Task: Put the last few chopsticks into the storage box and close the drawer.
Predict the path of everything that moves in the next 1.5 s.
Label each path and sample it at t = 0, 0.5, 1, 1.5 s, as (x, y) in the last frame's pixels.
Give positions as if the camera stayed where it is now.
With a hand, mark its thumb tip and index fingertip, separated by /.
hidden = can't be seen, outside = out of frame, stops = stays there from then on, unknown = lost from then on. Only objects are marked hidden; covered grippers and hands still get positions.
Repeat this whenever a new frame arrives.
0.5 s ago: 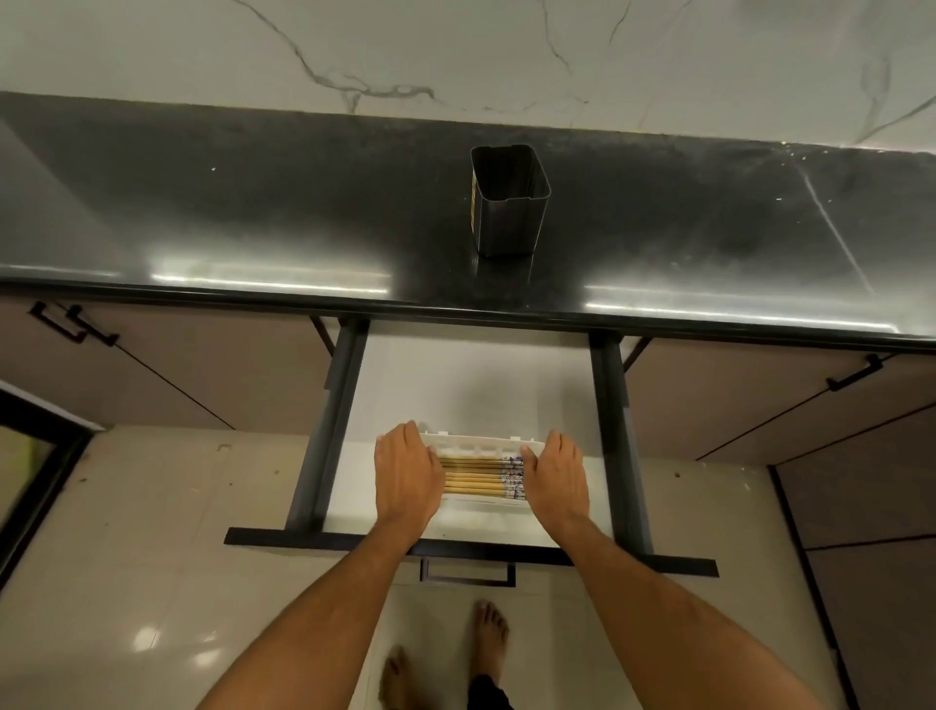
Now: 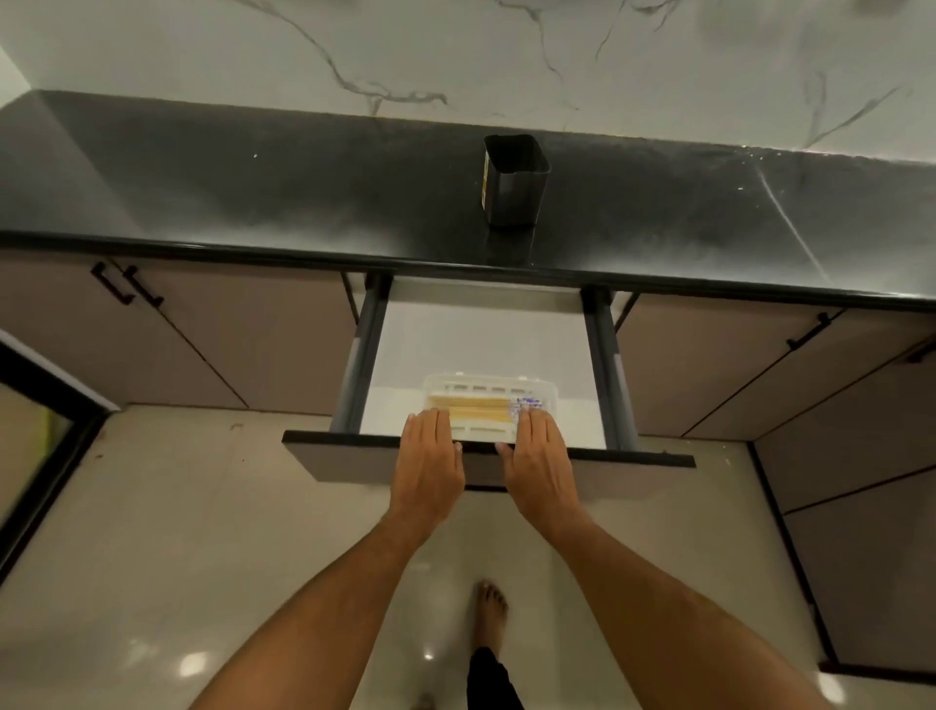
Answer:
white drawer with brown front and black handle: (487, 392) (487, 392) (489, 394) (485, 352)
left hand: (453, 445)/(446, 417) (450, 536)/(452, 499) (462, 504)/(470, 484) (475, 409)/(480, 403)
right hand: (503, 445)/(526, 415) (496, 533)/(503, 510) (495, 496)/(486, 479) (494, 408)/(488, 395)

